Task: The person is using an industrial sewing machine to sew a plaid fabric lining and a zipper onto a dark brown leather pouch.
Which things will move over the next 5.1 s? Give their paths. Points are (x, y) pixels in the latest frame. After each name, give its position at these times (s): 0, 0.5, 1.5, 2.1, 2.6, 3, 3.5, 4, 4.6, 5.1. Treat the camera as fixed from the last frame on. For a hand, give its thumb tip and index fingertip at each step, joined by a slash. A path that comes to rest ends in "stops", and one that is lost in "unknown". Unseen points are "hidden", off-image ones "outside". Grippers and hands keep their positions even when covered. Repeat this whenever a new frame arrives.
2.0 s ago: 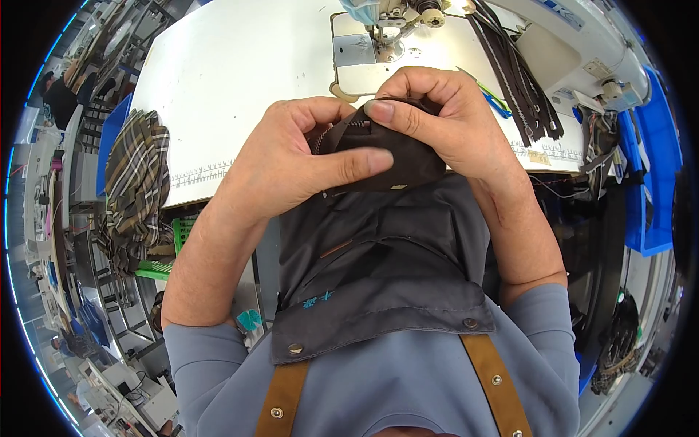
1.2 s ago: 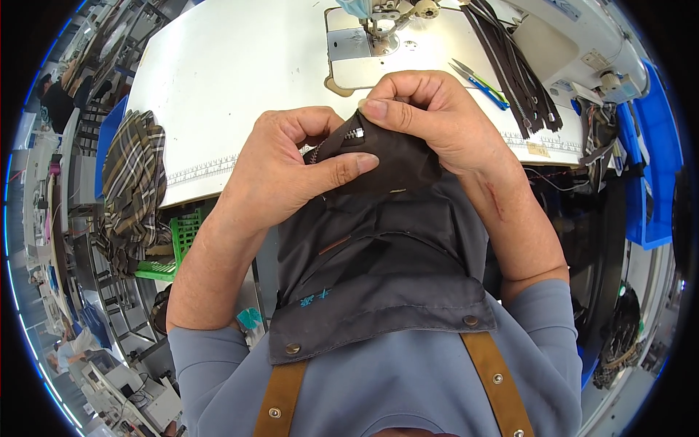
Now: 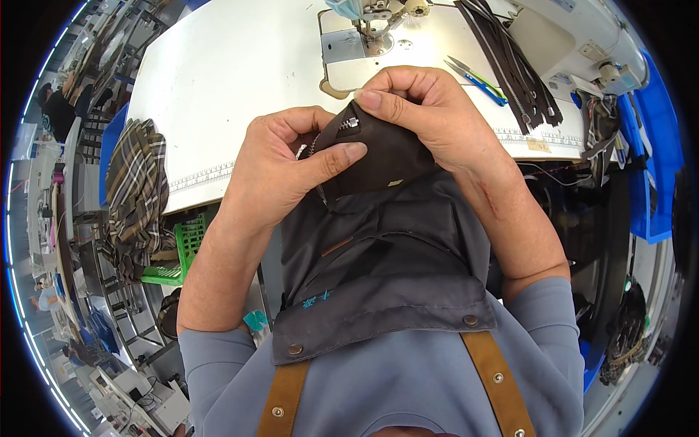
dark brown zippered pouch with plaid lining: (371, 152) (371, 149) (368, 146) (372, 150) (374, 148) (375, 151) (380, 153) (445, 141) (433, 121) (434, 115)
left hand: (362, 151)/(353, 143) (361, 148)/(355, 138) (346, 118)/(350, 120) (368, 145)/(367, 138) (370, 156)/(360, 147) (371, 155)/(359, 150) (360, 123)/(365, 123) (429, 98)/(432, 106) (408, 58)/(413, 69) (405, 60)/(407, 70)
right hand: (361, 96)/(354, 110) (363, 96)/(359, 108) (359, 106)/(360, 112) (367, 118)/(369, 123) (368, 119)/(369, 123) (366, 119)/(369, 125) (387, 109)/(387, 112) (456, 95)/(456, 98) (426, 55)/(428, 61) (426, 55)/(431, 59)

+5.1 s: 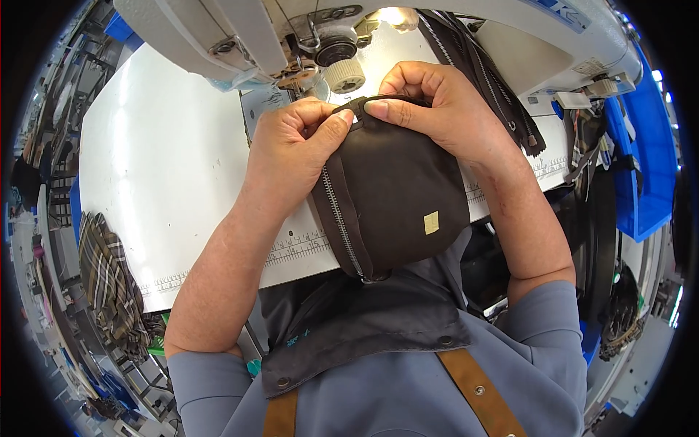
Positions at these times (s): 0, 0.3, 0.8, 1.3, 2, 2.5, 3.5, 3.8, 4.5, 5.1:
dark brown zippered pouch with plaid lining: (390, 188) (389, 189) (388, 188) (383, 186) (380, 186) (383, 197) (329, 259) (331, 241) (366, 233) (365, 230)
left hand: (347, 117)/(352, 126) (348, 119)/(350, 130) (343, 119)/(355, 131) (331, 109)/(340, 130) (334, 114)/(344, 115) (341, 122)/(345, 111) (314, 130)/(316, 108) (296, 113)/(321, 99) (274, 101)/(353, 124) (360, 151)/(350, 128)
right hand: (373, 111)/(380, 110) (368, 114)/(378, 113) (366, 113)/(377, 113) (367, 117)/(373, 110) (369, 121)/(369, 109) (392, 126)/(399, 106) (347, 194)/(319, 165) (328, 175)/(357, 137) (386, 141)/(389, 130) (398, 144)/(397, 134)

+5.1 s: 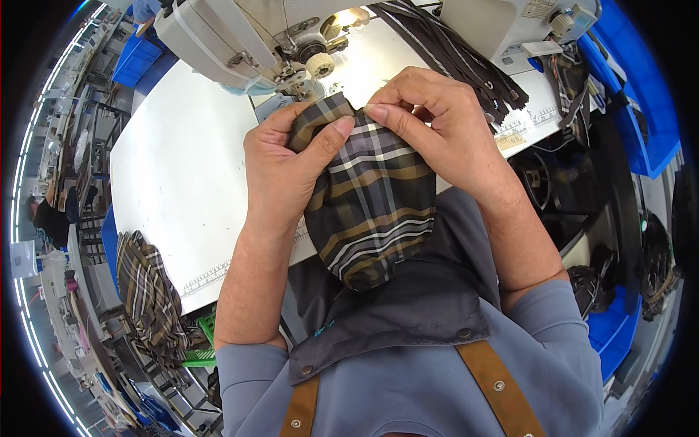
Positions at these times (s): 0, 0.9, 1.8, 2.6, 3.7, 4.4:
dark brown zippered pouch with plaid lining: (368, 189) (367, 191) (364, 192) (365, 196) (365, 200) (367, 204)
left hand: (349, 123)/(341, 110) (349, 125)/(342, 112) (345, 124)/(336, 108) (348, 135)/(344, 118) (353, 139)/(346, 127) (352, 152)/(347, 144)
right hand: (378, 112)/(378, 107) (373, 113)/(363, 122) (369, 126)/(364, 127) (370, 133)/(363, 133) (369, 148)/(361, 141) (368, 153)/(363, 147)

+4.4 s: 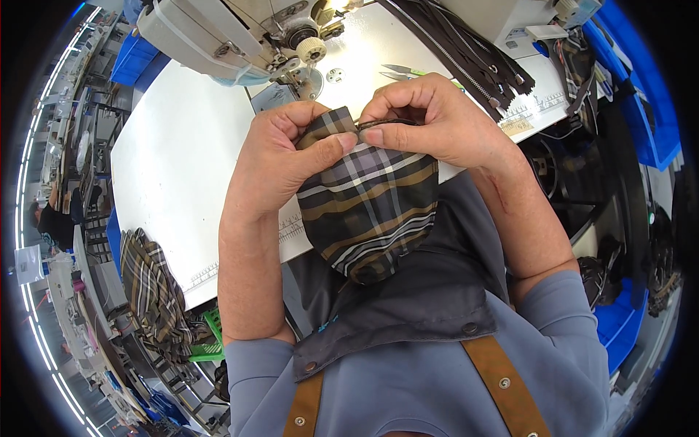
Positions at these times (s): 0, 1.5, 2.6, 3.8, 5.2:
dark brown zippered pouch with plaid lining: (368, 193) (363, 193) (368, 185) (362, 258) (344, 184)
left hand: (351, 139)/(345, 132) (356, 155)/(352, 138) (356, 142)/(349, 131) (368, 230)/(370, 214) (298, 119)/(282, 117)
right hand: (367, 140)/(362, 134) (379, 150)/(378, 141) (378, 106)/(382, 144) (421, 228)/(411, 214) (347, 130)/(337, 83)

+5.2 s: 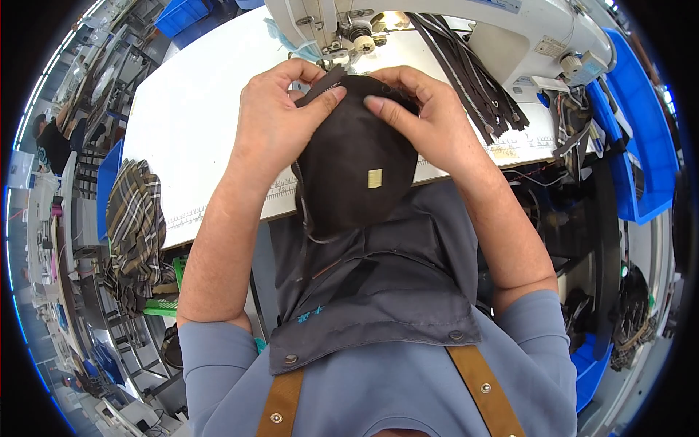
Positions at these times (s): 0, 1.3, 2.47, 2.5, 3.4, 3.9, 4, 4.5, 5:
dark brown zippered pouch with plaid lining: (354, 155) (376, 150) (375, 156) (375, 157) (379, 164) (378, 167) (377, 167) (410, 150) (414, 141)
left hand: (335, 94)/(322, 89) (346, 113)/(347, 117) (348, 128)/(339, 129) (347, 127)/(339, 126) (366, 152)/(363, 145) (372, 165)/(369, 155) (371, 158)/(368, 153) (399, 104)/(397, 100) (386, 83)/(386, 71)
right hand: (369, 112)/(371, 78) (363, 105)/(367, 102) (361, 116)/(355, 109) (361, 116)/(356, 109) (366, 126)/(362, 121) (365, 135)/(362, 128) (366, 135)/(363, 127) (395, 80)/(395, 80) (394, 63)/(392, 62)

